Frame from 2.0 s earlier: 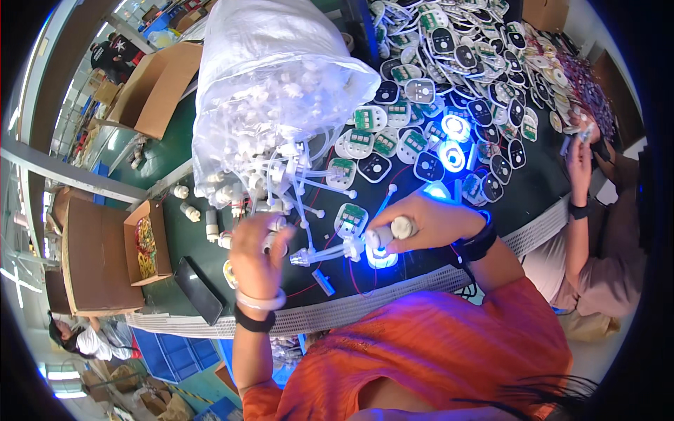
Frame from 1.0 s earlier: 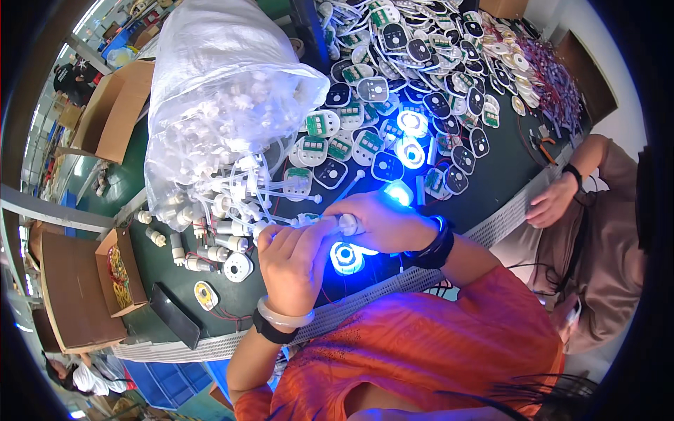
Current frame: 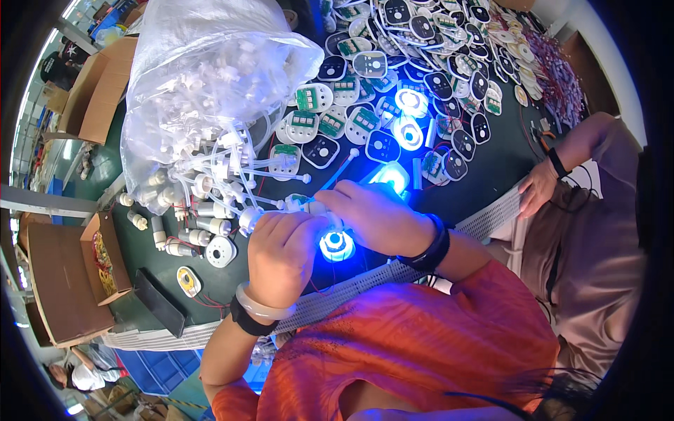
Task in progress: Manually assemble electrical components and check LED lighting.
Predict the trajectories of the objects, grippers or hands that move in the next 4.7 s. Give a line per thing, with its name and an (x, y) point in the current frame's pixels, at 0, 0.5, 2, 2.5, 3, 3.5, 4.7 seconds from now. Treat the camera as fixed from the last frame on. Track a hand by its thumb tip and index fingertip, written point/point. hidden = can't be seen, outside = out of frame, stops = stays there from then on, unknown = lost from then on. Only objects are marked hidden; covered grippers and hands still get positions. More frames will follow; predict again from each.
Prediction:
small grey pump motor with white head: (335, 219) (338, 221) (310, 183) (288, 196) (252, 245) (264, 277) (262, 273)
white panel with green circuit board: (298, 203) (298, 203) (255, 249) (231, 283) (243, 284) (235, 290) (238, 280)
left hand: (320, 231)/(321, 222) (320, 240)/(327, 221) (259, 263)/(243, 244) (231, 293)/(214, 270) (259, 299)/(249, 291) (248, 299)/(242, 288) (233, 302)/(220, 282)
right hand: (344, 221)/(320, 200) (326, 235)/(313, 211) (298, 216)/(292, 175) (295, 218)/(275, 180) (256, 262)/(240, 248) (251, 296)/(245, 285) (246, 288)/(243, 284)

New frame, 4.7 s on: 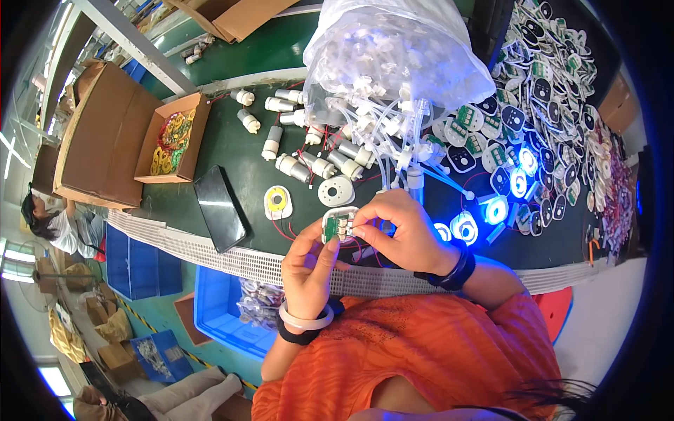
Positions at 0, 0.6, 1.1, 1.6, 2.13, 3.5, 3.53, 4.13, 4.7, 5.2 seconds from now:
small grey pump motor with white head: (385, 226) hidden hidden hidden hidden (364, 209) (361, 210) (341, 198) (311, 240) (343, 222)
white panel with green circuit board: (340, 225) (340, 231) (345, 224) (373, 209) (366, 204) (302, 199) (297, 197) (276, 175) (206, 211) (273, 229)
glowing blue LED module: hidden hidden hidden hidden hidden (417, 252) (414, 254) (400, 256) (337, 313) (403, 349)
white valve with clear tubes: hidden hidden hidden hidden hidden (405, 162) (403, 163) (390, 161) (379, 211) hidden
blue cylindrical battery: (362, 254) hidden hidden hidden hidden (301, 225) (299, 225) hidden hidden hidden
left hand: (331, 242)/(326, 217) (339, 245)/(334, 228) (347, 240)/(339, 215) (373, 231)/(354, 198) (361, 229)/(343, 197) (292, 215)/(285, 193) (287, 212)/(281, 189) (259, 188)/(251, 163) (185, 235)/(171, 206) (256, 251)/(240, 216)
right hand: (358, 233)/(360, 228) (359, 236)/(361, 232) (361, 229)/(363, 225) (385, 212)/(390, 213) (378, 213)/(378, 212) (411, 179)/(411, 154) (413, 180)/(415, 154) (416, 181)/(404, 147) (412, 209)/(395, 203) (331, 290)/(311, 250)

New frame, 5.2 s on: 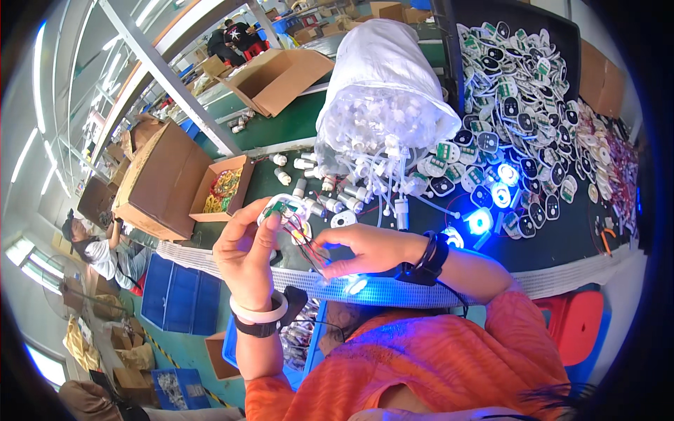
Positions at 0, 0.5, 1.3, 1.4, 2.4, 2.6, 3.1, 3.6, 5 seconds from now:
small grey pump motor with white head: (334, 226) (355, 224) (364, 223) (364, 226) (366, 242) hidden hidden hidden hidden
white panel with green circuit board: (282, 208) (292, 205) (339, 211) (342, 213) (339, 240) (333, 238) (334, 250) (338, 257) (319, 249)
glowing blue LED module: (356, 284) (378, 259) (389, 259) stops
left hand: (272, 218)/(266, 201) (286, 210)/(285, 199) (336, 225)/(333, 201) (341, 229)/(338, 203) (343, 245)/(344, 232) (331, 240)/(330, 219) (337, 256)/(343, 253) (339, 263)/(344, 260) (375, 237)/(378, 225)
right hand: (328, 277)/(316, 251) (352, 232)/(352, 227) (359, 240)/(352, 215) (360, 241)/(353, 217) (351, 248)/(349, 236) (350, 245)/(353, 239) (346, 256)/(350, 251) (349, 265)/(351, 265) (361, 210)/(361, 208)

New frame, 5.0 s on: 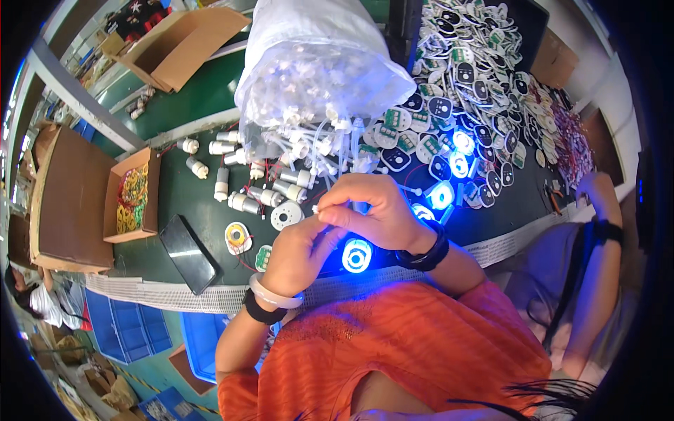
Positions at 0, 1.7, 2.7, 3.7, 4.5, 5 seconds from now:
small grey pump motor with white head: (265, 196) (265, 196) (265, 196) (285, 212) (314, 210) (320, 210)
white valve with clear tubes: hidden (407, 255) (399, 257) (383, 257) stops
left hand: (337, 234)/(336, 218) (164, 128)/(165, 129) (243, 218)/(242, 205) (268, 210)/(294, 199) (314, 211)/(323, 194) (325, 213)/(329, 194)
right hand: (327, 214)/(324, 210) (392, 213)/(389, 226) (373, 229)/(369, 224) (359, 234)/(358, 225) (354, 227)/(354, 216) (354, 224)/(358, 216)

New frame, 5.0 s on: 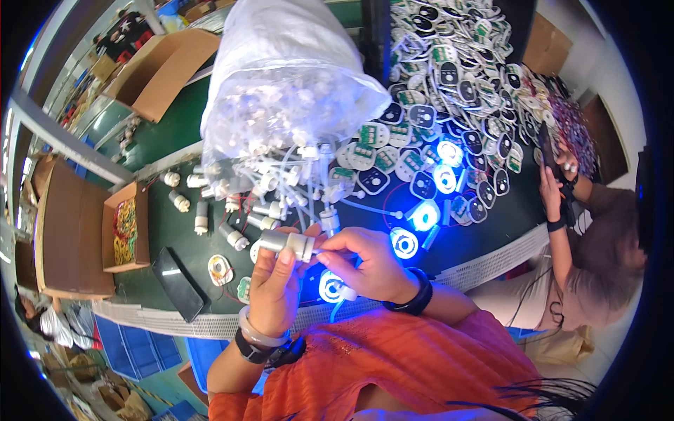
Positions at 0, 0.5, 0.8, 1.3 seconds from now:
small grey pump motor with white head: (288, 244) (299, 248) (313, 253) (335, 273)
white valve with clear tubes: (349, 294) (354, 295) (376, 290) (357, 287)
left hand: (286, 252)/(293, 230) (304, 257)/(304, 234) (313, 262)/(316, 235) (338, 276)/(342, 253)
right hand: (320, 259)/(324, 251) (327, 258)/(329, 253) (343, 259)/(342, 253) (335, 247)/(324, 227)

